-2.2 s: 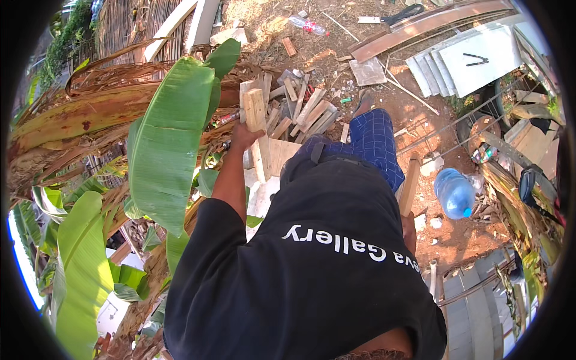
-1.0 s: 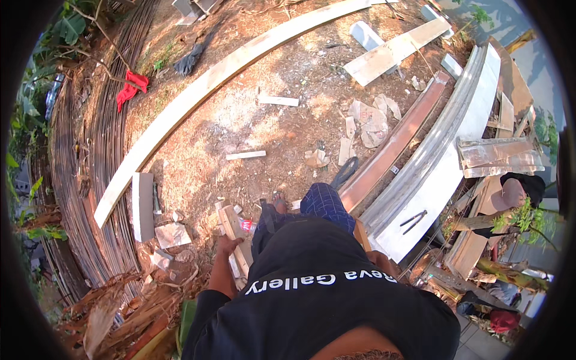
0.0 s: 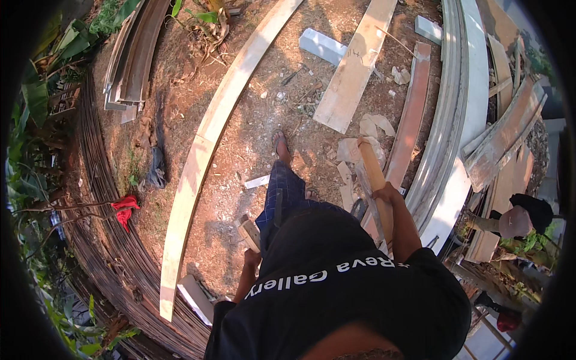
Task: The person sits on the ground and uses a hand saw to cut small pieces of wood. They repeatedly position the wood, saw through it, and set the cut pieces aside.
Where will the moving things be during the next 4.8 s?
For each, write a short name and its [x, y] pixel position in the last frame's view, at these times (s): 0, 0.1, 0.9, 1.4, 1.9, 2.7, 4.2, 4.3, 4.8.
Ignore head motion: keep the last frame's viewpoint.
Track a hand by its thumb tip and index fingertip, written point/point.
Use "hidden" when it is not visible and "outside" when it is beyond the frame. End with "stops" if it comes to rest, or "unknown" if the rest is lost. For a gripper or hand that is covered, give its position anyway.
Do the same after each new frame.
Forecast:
pale wood piece with nails: [246, 236] [244, 221] [209, 60] [240, 60] outside outside outside stops
thick pale wood piece: [254, 234] [252, 219] [215, 69] [248, 56] outside outside outside outside [312, 0]
long brown wood piece: [379, 189] [378, 187] [357, 108] [369, 14] outside outside outside stops
short thin wood slat: [364, 184] [365, 186] [347, 137] [358, 47] outside outside stops
left hand: [264, 249]/[258, 249] [262, 237]/[256, 236] [218, 73]/[210, 72] [251, 78]/[243, 82] [275, 5]/[267, 10] outside outside outside outside
right hand: [371, 197]/[380, 191] [370, 193]/[380, 190] [349, 115]/[361, 116] [364, 12]/[372, 15] outside outside outside outside outside

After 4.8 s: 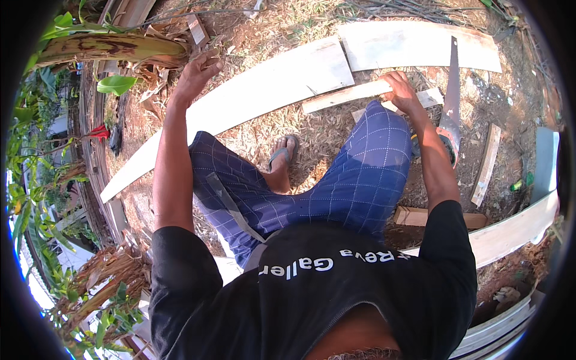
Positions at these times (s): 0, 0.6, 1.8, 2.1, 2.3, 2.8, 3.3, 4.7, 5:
pale wood piece with nails: [407, 103] [407, 103] [402, 83] [353, 95] [340, 109] [324, 100] [325, 105] [208, 40] [160, 82]
thick pale wood piece: [347, 95] [324, 109] [341, 109] [344, 128] [347, 142] [365, 137] [351, 138] stops
hand saw with orange handle: [452, 108] [452, 108] [452, 108] [452, 108] [452, 108] [452, 108] [452, 108] [467, 121] [468, 106]
left hand: [225, 64]/[216, 53] [211, 98]/[205, 86] [306, 125]/[306, 106] [321, 138]/[321, 124] [333, 150]/[332, 136] [313, 156]/[312, 144] [312, 150]/[305, 136] [192, 40]/[200, 35] [141, 67]/[151, 56]
right hand: [384, 96]/[380, 79] [362, 98]/[360, 79] [415, 116]/[420, 86] [374, 113]/[372, 93] [342, 120]/[338, 102] [316, 113]/[308, 101] [320, 118]/[311, 104] [453, 180]/[463, 163] [437, 143]/[443, 128]

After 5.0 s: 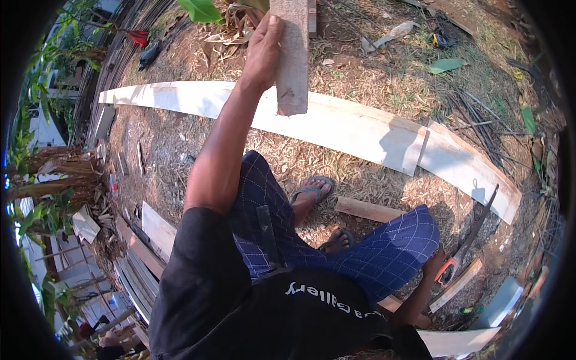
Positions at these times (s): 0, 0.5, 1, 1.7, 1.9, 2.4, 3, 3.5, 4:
pale wood piece with nails: [291, 49] [332, 53] [178, 202] [214, 214] stops
claw hammer: hidden [199, 167] [199, 167] [199, 167] [199, 167] [206, 165] [200, 164] [165, 204] [145, 200]
left hand: [285, 15]/[297, 12] [327, 42]/[322, 35] [170, 188]/[176, 187] [218, 207]/[205, 212] [218, 209]/[209, 215] [221, 209]/[210, 215] [219, 208]/[209, 214] stops
right hand: [429, 255]/[441, 247] [397, 130]/[396, 112] [383, 146]/[381, 118] [356, 125]/[358, 105] [258, 136]/[250, 125] [211, 161]/[211, 161] [211, 162]/[219, 158] [182, 194]/[185, 184] [168, 199]/[173, 187]

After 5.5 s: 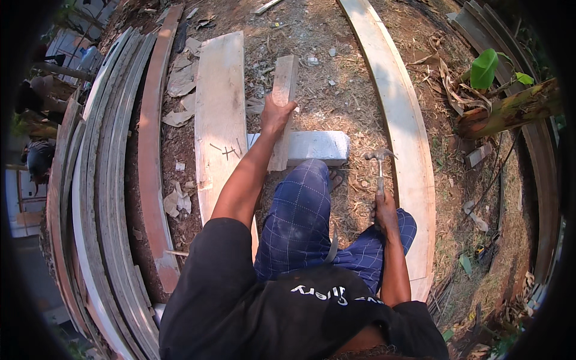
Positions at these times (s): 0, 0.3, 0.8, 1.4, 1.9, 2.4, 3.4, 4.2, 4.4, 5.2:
pale wood piece with nails: [282, 112] [285, 112] [290, 132] [296, 139] [297, 144] [299, 145] [294, 146] [301, 123] [305, 115] [313, 129]
hand saw with orange handle: hidden hidden hidden hidden hidden hidden hidden [383, 349] [383, 349] [358, 341]
claw hammer: [381, 180] [390, 190] [384, 197] [389, 180] [357, 129] [378, 140] [373, 137] [428, 218] [430, 282] hidden
left hand: [294, 105]/[276, 101] [290, 97]/[251, 104] [288, 148]/[294, 120] [305, 149]/[291, 130] [308, 154]/[293, 142] [308, 155]/[294, 142] [306, 157]/[292, 143] [292, 139]/[281, 121] [303, 136]/[295, 119] [312, 135]/[310, 127]
right hand: [377, 190]/[375, 199] [381, 199]/[379, 204] [376, 211]/[375, 210] [377, 197]/[385, 188] [349, 155]/[360, 145] [353, 155]/[360, 146] [344, 156]/[352, 148] [403, 229]/[404, 226] [408, 283]/[406, 286] [325, 331]/[337, 340]

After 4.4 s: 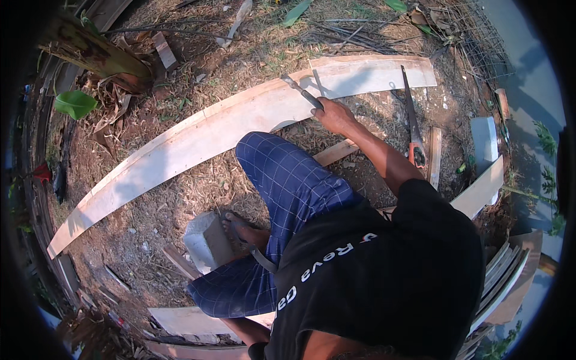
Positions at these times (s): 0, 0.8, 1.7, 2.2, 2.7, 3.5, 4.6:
pale wood piece with nails: [183, 265] [189, 262] [197, 265] [205, 259] [203, 264] stops
hand saw with orange handle: [413, 121] [413, 120] [358, 89] [263, 54] [180, 257] [181, 246] [216, 237]
left hand: [199, 263]/[190, 267] [193, 264]/[190, 259] [176, 267]/[168, 266] [207, 236]/[186, 240] [206, 244]/[188, 249] [201, 239]/[189, 248] [200, 241]/[189, 250]
right hand: [315, 113]/[323, 110] [405, 162]/[415, 146] [364, 104]/[373, 92] [288, 57]/[290, 45] [225, 230]/[221, 220] [218, 243]/[216, 232] [254, 248]/[250, 238]

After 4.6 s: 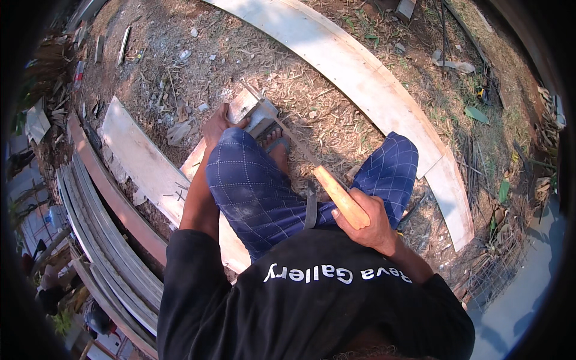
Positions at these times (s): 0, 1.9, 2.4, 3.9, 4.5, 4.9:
hand saw with orange handle: [308, 157] [271, 118] [263, 107] [251, 87] [244, 81] [273, 109]
left hand: [249, 120]/[227, 111] [251, 118]/[231, 113] [250, 115]/[232, 107] stops
right hand: [330, 210]/[338, 199] [297, 156]/[301, 145] [296, 146]/[300, 137] [287, 117]/[290, 114] [273, 105]/[273, 96] [312, 143]/[306, 124]

